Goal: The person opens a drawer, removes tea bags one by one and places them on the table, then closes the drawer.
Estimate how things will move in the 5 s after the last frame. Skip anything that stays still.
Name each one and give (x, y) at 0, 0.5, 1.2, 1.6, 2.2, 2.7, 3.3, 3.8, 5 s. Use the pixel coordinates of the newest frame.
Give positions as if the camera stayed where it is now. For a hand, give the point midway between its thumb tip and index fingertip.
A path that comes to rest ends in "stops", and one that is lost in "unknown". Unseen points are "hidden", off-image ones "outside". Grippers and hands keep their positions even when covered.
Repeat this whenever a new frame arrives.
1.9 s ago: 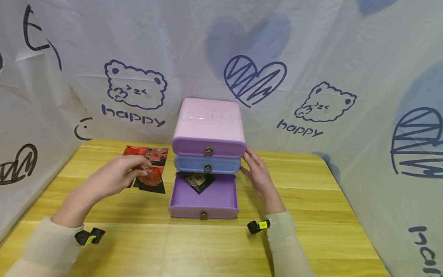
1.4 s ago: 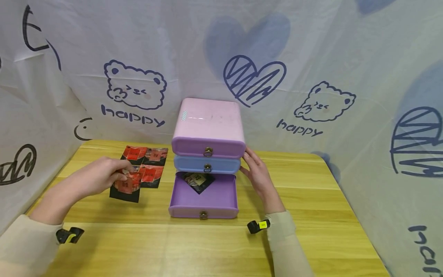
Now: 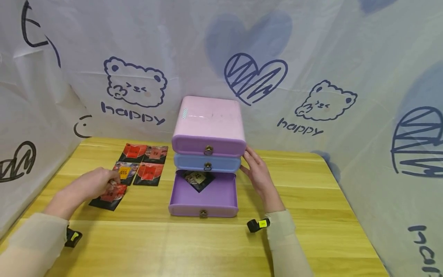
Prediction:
left hand: (120, 184) (121, 184) (121, 187) (121, 188) (140, 171) (162, 169) (189, 177) (201, 185) (206, 186)

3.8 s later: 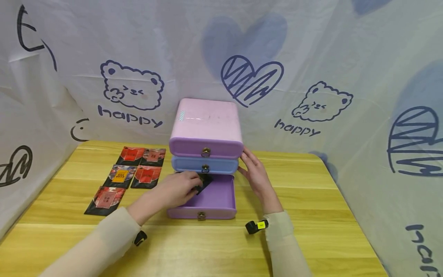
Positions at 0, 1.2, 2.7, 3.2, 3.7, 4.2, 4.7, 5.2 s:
black tea bag with cream label: (203, 183) (203, 185) (201, 191) (199, 188) (196, 188) (189, 185) (177, 179) (167, 178)
left hand: (199, 187) (204, 188) (201, 191) (201, 188) (196, 185) (188, 182) (180, 178) (166, 178)

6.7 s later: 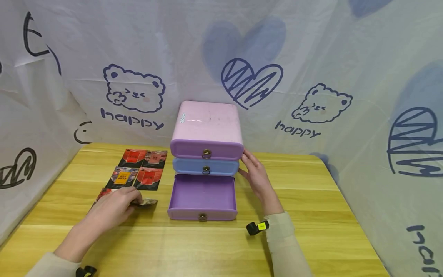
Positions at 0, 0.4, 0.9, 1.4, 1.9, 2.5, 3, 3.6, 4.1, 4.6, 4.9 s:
left hand: (141, 201) (140, 204) (141, 208) (143, 208) (142, 207) (152, 197) (172, 197) (198, 211) (207, 221) stops

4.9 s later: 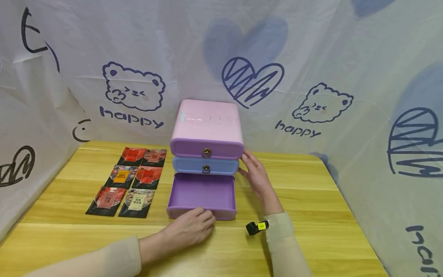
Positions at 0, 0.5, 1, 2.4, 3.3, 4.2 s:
purple plastic drawer: (202, 200) (202, 200) (201, 200) (202, 192) (203, 184) (204, 179)
left hand: (209, 220) (207, 222) (205, 219) (205, 209) (206, 195) (207, 184)

